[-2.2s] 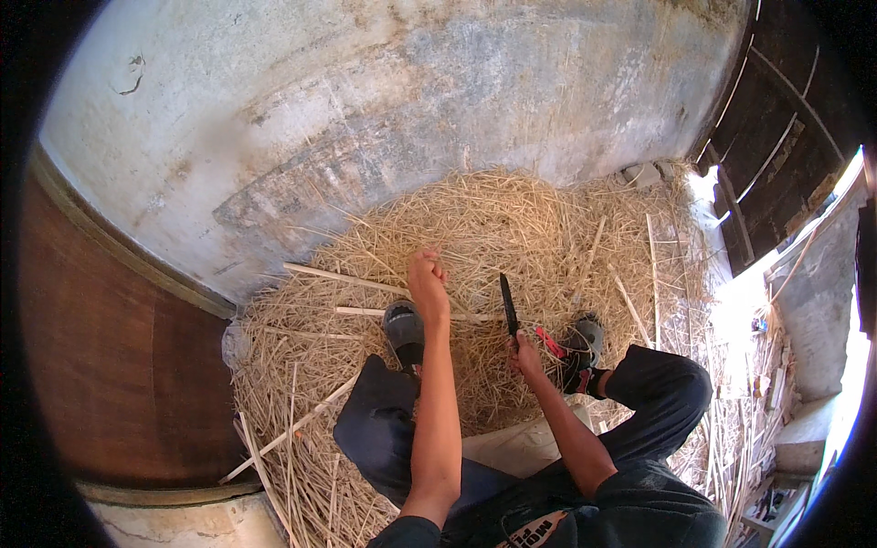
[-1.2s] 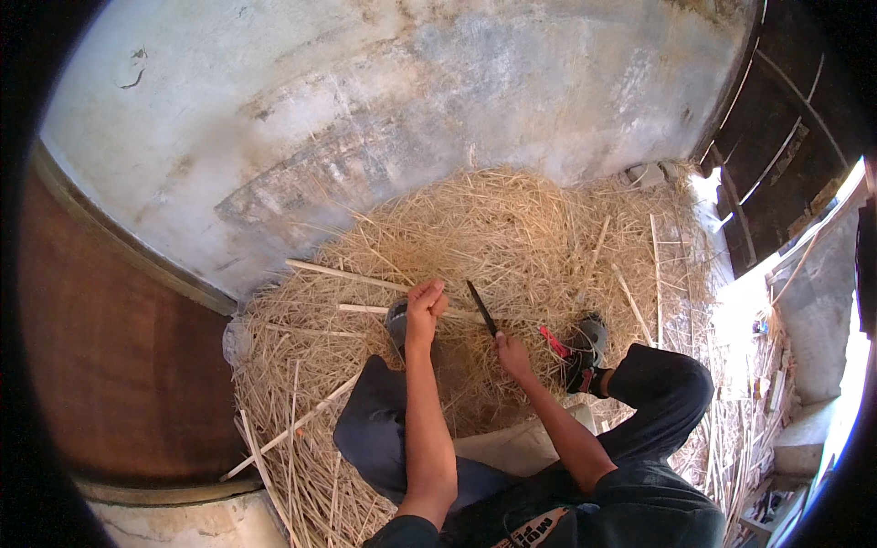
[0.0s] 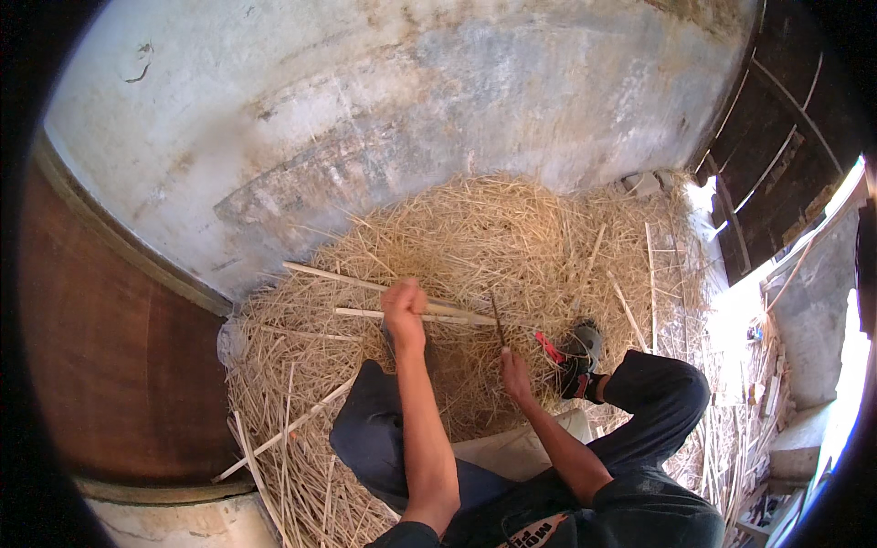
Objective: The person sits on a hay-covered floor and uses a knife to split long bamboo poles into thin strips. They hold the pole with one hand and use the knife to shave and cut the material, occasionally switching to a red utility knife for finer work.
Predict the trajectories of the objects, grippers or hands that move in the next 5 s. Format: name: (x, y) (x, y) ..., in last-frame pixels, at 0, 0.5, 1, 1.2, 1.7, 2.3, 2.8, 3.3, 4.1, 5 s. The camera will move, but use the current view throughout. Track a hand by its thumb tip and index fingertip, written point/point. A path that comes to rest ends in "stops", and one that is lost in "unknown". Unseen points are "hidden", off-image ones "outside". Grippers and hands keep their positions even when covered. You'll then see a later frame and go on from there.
large black knife: (499, 323) (505, 272) (549, 240) (547, 268) (510, 359) (520, 372) stops
long bamboo strip: (447, 311) (443, 281) (431, 270) (437, 274) (439, 263) (462, 273) (473, 264) (459, 298) (473, 366) (455, 381)
red utility knife: (550, 348) (550, 348) (550, 348) (550, 348) (550, 348) (537, 348) (545, 280) (606, 226) (629, 223) (615, 305)
left hand: (405, 282)/(401, 307) (287, 339)/(311, 365) (264, 362)/(296, 384) (262, 360)/(293, 382) (257, 334)/(281, 361) (275, 339)/(294, 365) (267, 342)/(291, 366) (218, 403)/(258, 428) (219, 456)/(268, 479) (410, 391)/(384, 361)
right hand: (504, 350)/(505, 355) (487, 315)/(499, 308) (530, 275)/(539, 276) (513, 299)/(520, 300) (518, 367)/(527, 367) (534, 360)/(546, 352) (545, 297)/(554, 293) (593, 233)/(593, 227) (602, 235)/(593, 233) (564, 322)/(563, 308)

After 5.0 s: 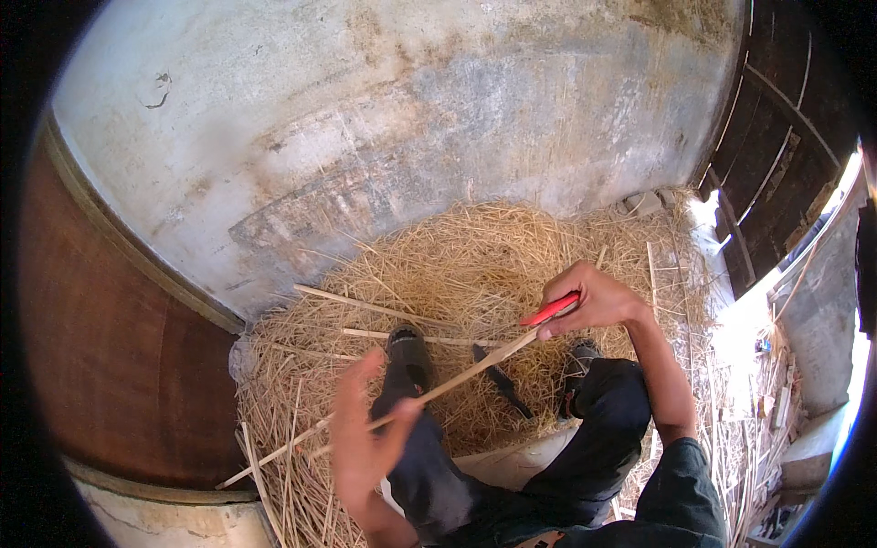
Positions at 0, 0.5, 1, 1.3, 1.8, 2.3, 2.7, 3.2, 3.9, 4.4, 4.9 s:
long bamboo strip: (441, 389) (462, 371) (498, 353) (500, 352) (498, 350) (477, 349) (478, 343) (482, 336) (482, 336) (478, 340) (476, 364)
red utility knife: (552, 310) (540, 295) (544, 330) (547, 324) (545, 321) (607, 256) (548, 312) (516, 352) (516, 353) (512, 347) (578, 273)
left hand: (397, 393)/(375, 366) (465, 377)/(461, 361) (499, 378)/(489, 353) (505, 380)/(492, 354) (497, 378)/(492, 356) (472, 378)/(483, 362) (471, 381)/(486, 366) (473, 382)/(484, 373) (476, 382)/(477, 366) (473, 388)/(483, 375) (468, 402)/(483, 394)
right hand: (545, 337)/(546, 323) (539, 316)/(551, 274) (522, 337)/(529, 321) (522, 333)/(525, 324) (519, 331)/(518, 323) (569, 276)/(572, 263) (549, 325)/(550, 305) (519, 370)/(517, 335) (516, 371)/(524, 341) (515, 362)/(524, 335) (576, 281)/(578, 264)

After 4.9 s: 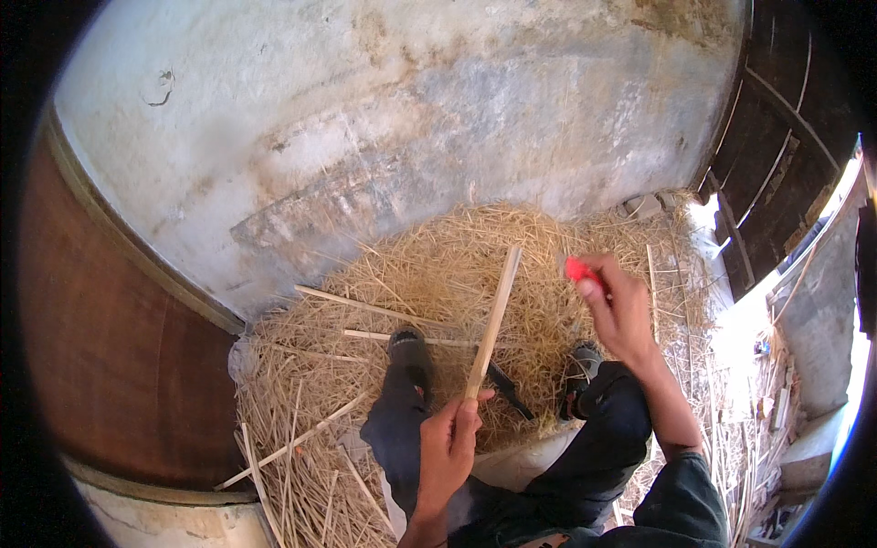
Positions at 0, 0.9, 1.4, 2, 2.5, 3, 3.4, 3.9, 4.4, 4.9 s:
long bamboo strip: (481, 364) (499, 353) (502, 394) (497, 355) (513, 403) (493, 379) (499, 375) (487, 362) (494, 356) (495, 359)
red utility knife: (582, 274) (520, 361) (622, 257) (521, 367) (619, 248) (576, 303) (566, 310) (536, 355) (517, 373) (518, 372)
left hand: (474, 403)/(488, 395) (491, 396)/(490, 378) (494, 430)/(490, 415) (493, 402)/(487, 386) (498, 437)/(493, 423) (493, 415)/(482, 402) (502, 412)/(487, 399) (481, 403)/(488, 390) (483, 401)/(492, 394) (486, 408)/(495, 404)
right hand: (581, 282)/(583, 266) (518, 374)/(526, 351) (607, 257)/(610, 248) (518, 383)/(522, 358) (605, 254)/(608, 247) (548, 317)/(545, 310) (532, 330)/(532, 326) (525, 370)/(526, 344) (515, 389)/(517, 360) (521, 383)/(524, 357)

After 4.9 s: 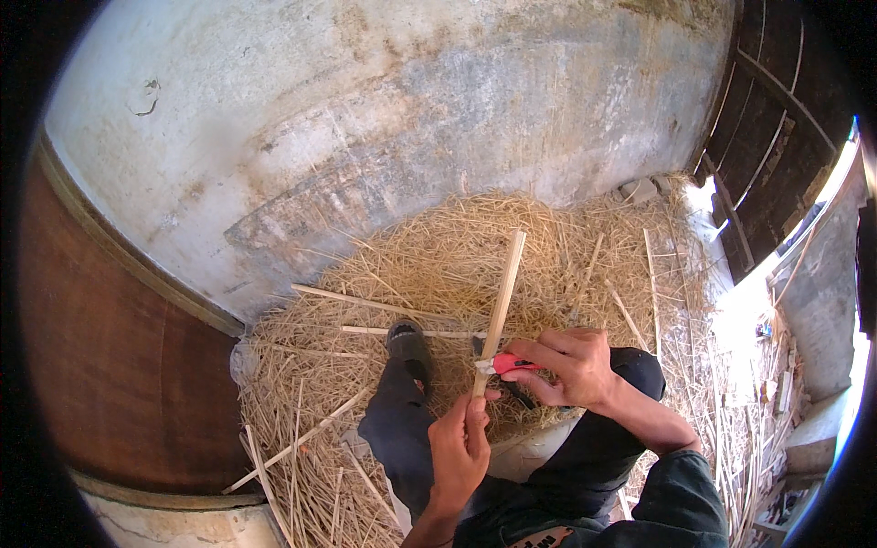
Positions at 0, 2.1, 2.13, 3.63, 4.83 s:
long bamboo strip: (488, 351) (490, 385) (487, 380) (482, 384) (484, 409)
red utility knife: (511, 363) (583, 294) (563, 319) (568, 316) (617, 258)
left hand: (481, 400)/(491, 396) (481, 423)/(496, 426) (480, 420)/(494, 421) (473, 423)/(481, 416) (471, 445)/(476, 438)
right hand: (515, 374)/(516, 347) (568, 308)/(572, 291) (555, 326)/(559, 306) (554, 325)/(558, 307) (593, 265)/(599, 252)

